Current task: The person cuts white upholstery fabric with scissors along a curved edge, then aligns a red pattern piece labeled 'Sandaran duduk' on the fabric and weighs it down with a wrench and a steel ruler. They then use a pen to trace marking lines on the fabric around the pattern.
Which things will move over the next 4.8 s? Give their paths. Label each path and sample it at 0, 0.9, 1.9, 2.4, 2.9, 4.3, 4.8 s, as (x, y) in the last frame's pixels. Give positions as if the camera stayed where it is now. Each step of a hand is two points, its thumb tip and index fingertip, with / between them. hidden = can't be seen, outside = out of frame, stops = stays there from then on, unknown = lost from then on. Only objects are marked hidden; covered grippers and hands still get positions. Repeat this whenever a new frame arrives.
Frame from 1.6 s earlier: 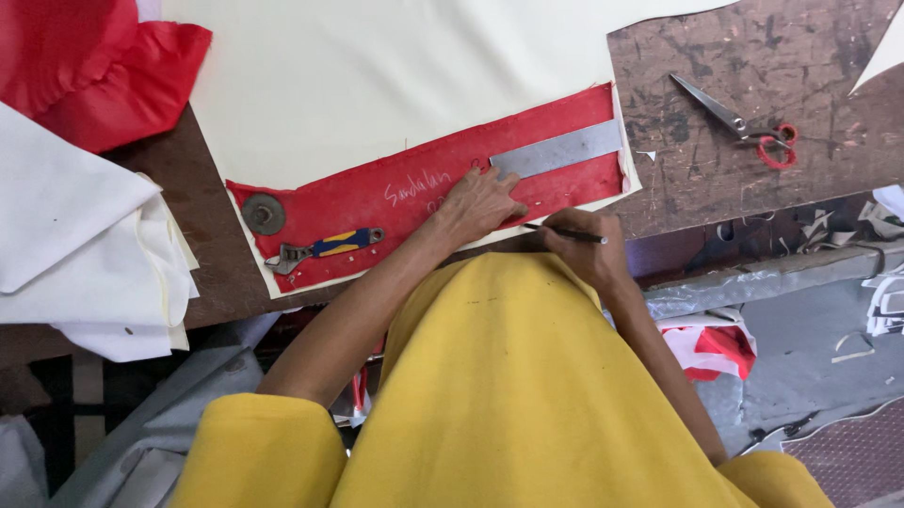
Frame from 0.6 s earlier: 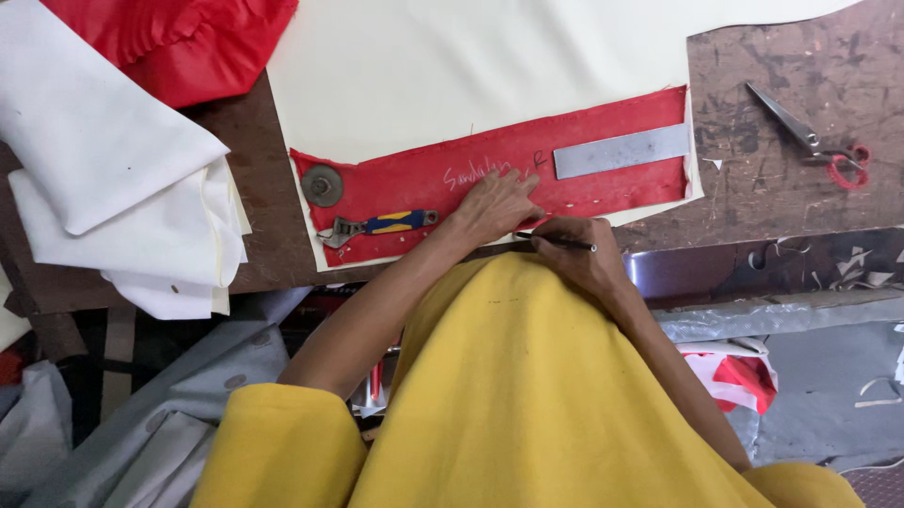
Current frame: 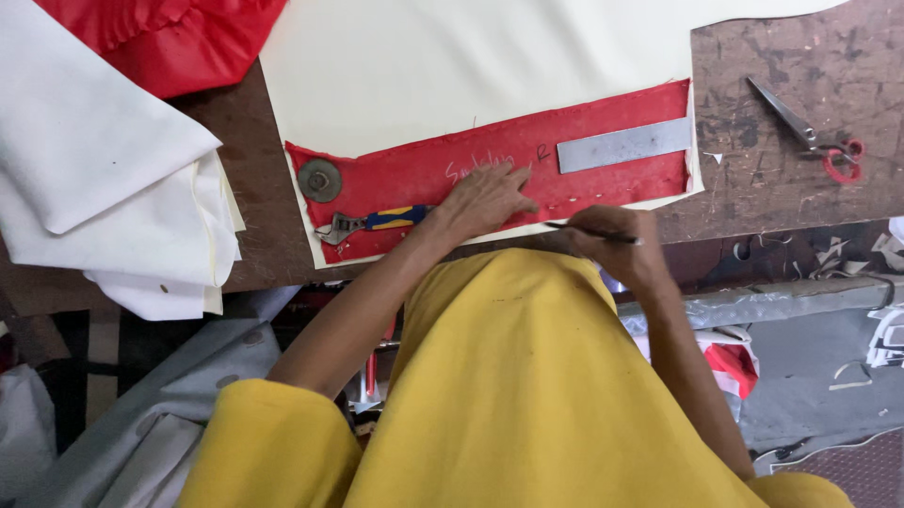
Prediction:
black pen: (593, 233) (609, 227) (479, 236) (570, 221) (502, 225) (383, 249) (402, 246)
left hand: (518, 205)/(534, 210) (497, 210)/(503, 219) (454, 221)/(459, 219) (444, 220)/(458, 225) (345, 248)/(337, 248) (374, 241)/(346, 246) (371, 240)/(343, 248)
right hand: (574, 234)/(573, 224) (590, 231)/(588, 218) (473, 247)/(462, 233) (556, 228)/(549, 216) (493, 237)/(486, 221) (373, 262)/(370, 247) (396, 258)/(388, 243)

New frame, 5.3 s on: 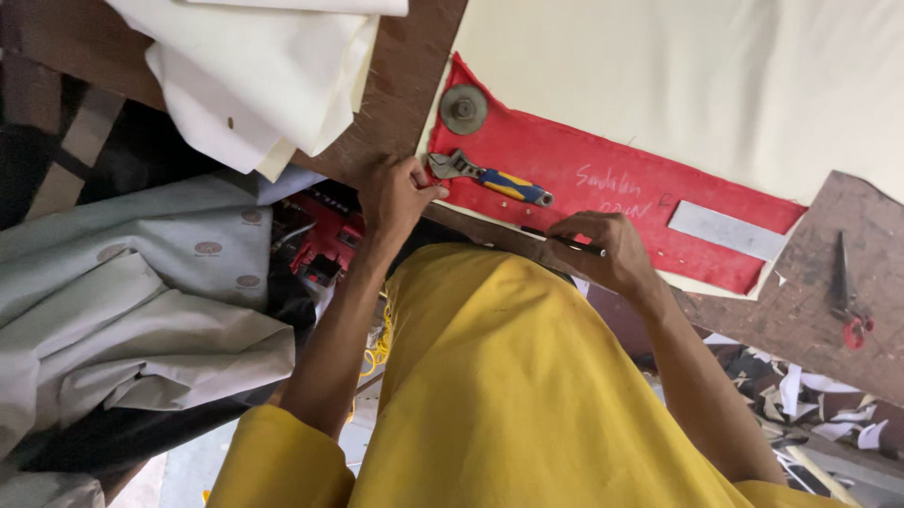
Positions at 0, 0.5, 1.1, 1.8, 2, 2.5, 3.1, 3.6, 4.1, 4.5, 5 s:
black pen: (562, 240) (605, 251) (468, 205) (492, 206) (493, 186) (456, 174) (457, 163) (460, 152) (455, 129) (461, 110) (474, 83)
left hand: (447, 193)/(419, 185) (440, 188)/(416, 180) (428, 182)/(406, 170) (428, 180)/(408, 169) (431, 186)/(420, 177) (462, 227)/(448, 190) (458, 228)/(454, 201) (461, 227)/(457, 201) (465, 230)/(461, 205) (466, 225)/(462, 208) (461, 220)/(459, 211)
right hand: (555, 244)/(552, 230) (591, 254)/(589, 242) (457, 214)/(454, 194) (478, 209)/(474, 192) (474, 191)/(473, 172) (446, 184)/(440, 166) (445, 174)/(436, 157) (447, 163)/(444, 149) (446, 137)/(446, 128) (449, 114)/(444, 102) (462, 87)/(460, 80)

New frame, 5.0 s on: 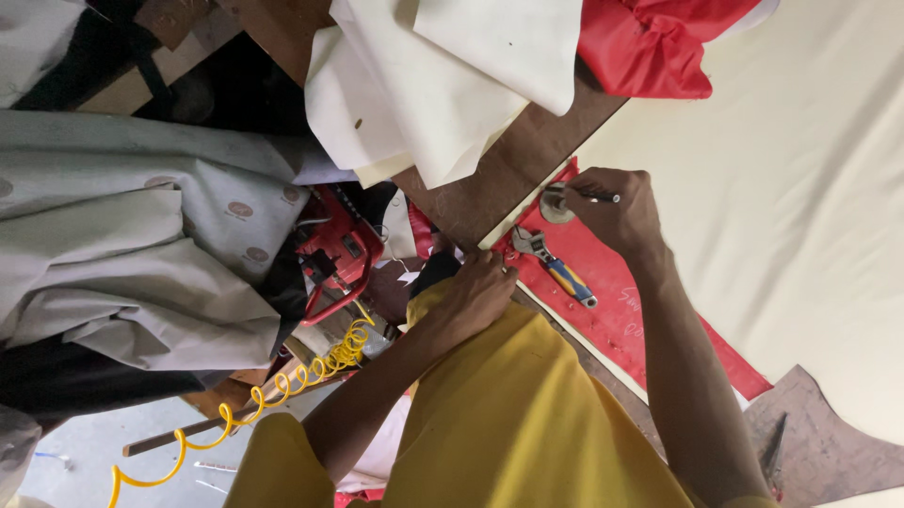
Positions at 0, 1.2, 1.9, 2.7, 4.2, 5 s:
black pen: (583, 193) (632, 172) (631, 218) (607, 209) (642, 216) (624, 171)
left hand: (501, 288)/(502, 280) (524, 257)/(519, 255) (566, 173)/(547, 164) (560, 179)/(548, 162) (560, 225)/(564, 203) (561, 227)/(563, 199)
right hand: (573, 192)/(572, 185) (621, 167)/(624, 159) (628, 209)/(625, 203) (578, 206)/(610, 198) (633, 211)/(635, 202) (599, 164)/(604, 159)

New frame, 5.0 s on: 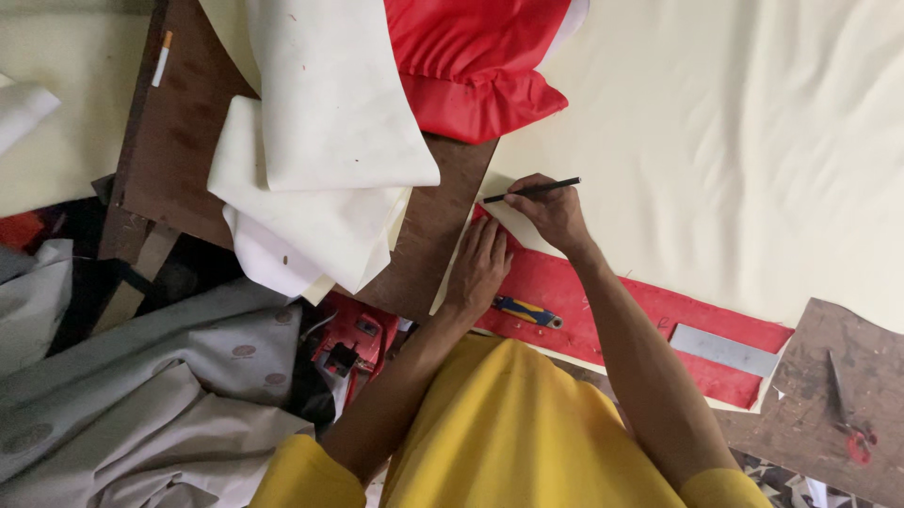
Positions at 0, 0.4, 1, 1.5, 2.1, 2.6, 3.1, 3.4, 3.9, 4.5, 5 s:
left hand: (510, 255)/(500, 230) (511, 255)/(499, 229) (508, 254)/(498, 228) (509, 247)/(493, 223) (506, 242)/(486, 221) (506, 236)/(481, 215) (508, 236)/(485, 215) (508, 236)/(484, 214) (506, 235)/(481, 210) stops
right hand: (505, 195)/(509, 187) (509, 197)/(513, 191) (513, 199)/(517, 195) (514, 198)/(518, 194) (509, 199)/(512, 193) (509, 204)/(512, 198) (512, 207)/(513, 201) (515, 208)/(517, 204) (517, 211)/(519, 206) (519, 212)/(522, 207) (527, 215)/(530, 209)

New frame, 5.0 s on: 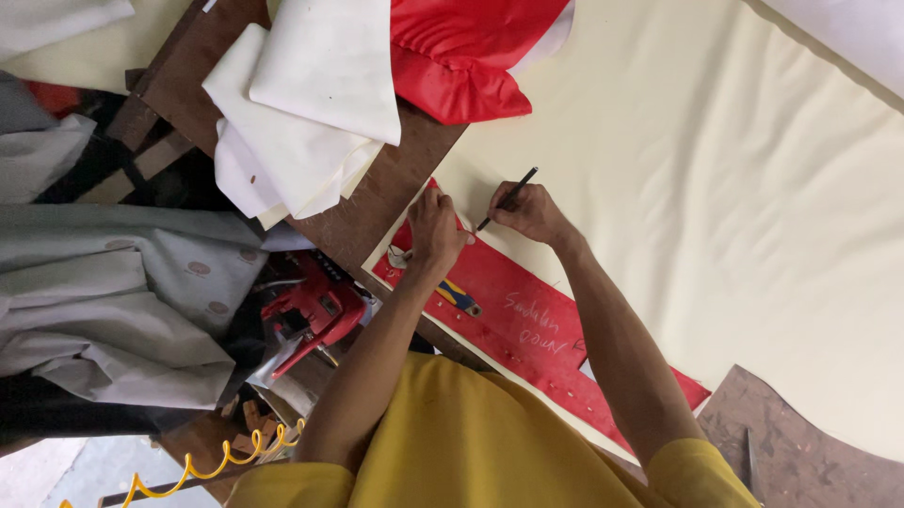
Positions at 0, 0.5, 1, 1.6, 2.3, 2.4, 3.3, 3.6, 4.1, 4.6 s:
black pen: (507, 199) (557, 204) (675, 488) (667, 474) (714, 471) (712, 463) (697, 452) (704, 445) (704, 430) (704, 425)
left hand: (476, 235)/(452, 201) (476, 237)/(449, 204) (498, 281)/(498, 257) (608, 404)/(635, 382) (614, 395)/(663, 374) (622, 399)/(668, 376) (643, 425)/(679, 396) (647, 425)/(680, 397) (639, 417)/(669, 392) (632, 417)/(671, 399)
right hand: (486, 214)/(491, 210) (533, 213)/(535, 210) (669, 458)/(673, 454) (664, 463)/(682, 462) (708, 461)/(725, 458) (709, 456)/(721, 450) (696, 442)/(711, 443) (705, 432)/(713, 432) (701, 414)/(712, 414) (702, 410)/(710, 410)

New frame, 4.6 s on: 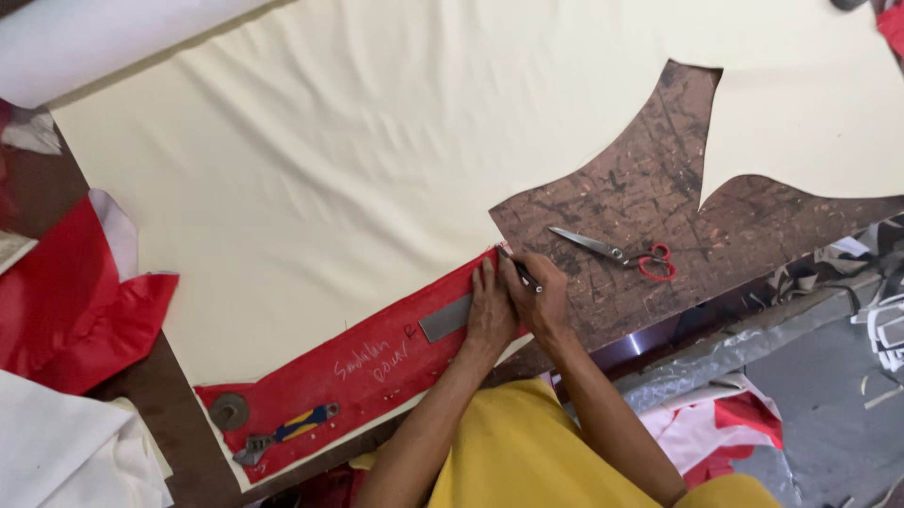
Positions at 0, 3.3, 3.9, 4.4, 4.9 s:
black pen: (520, 268) (446, 337) (337, 374) (307, 389) (309, 385)
left hand: (521, 300)/(517, 261) (388, 376)/(359, 345) (364, 394)/(326, 364) stops
right hand: (506, 264)/(511, 255) (445, 338)/(439, 328) (328, 378)/(323, 364) (298, 392)/(293, 377) (303, 388)/(297, 372)

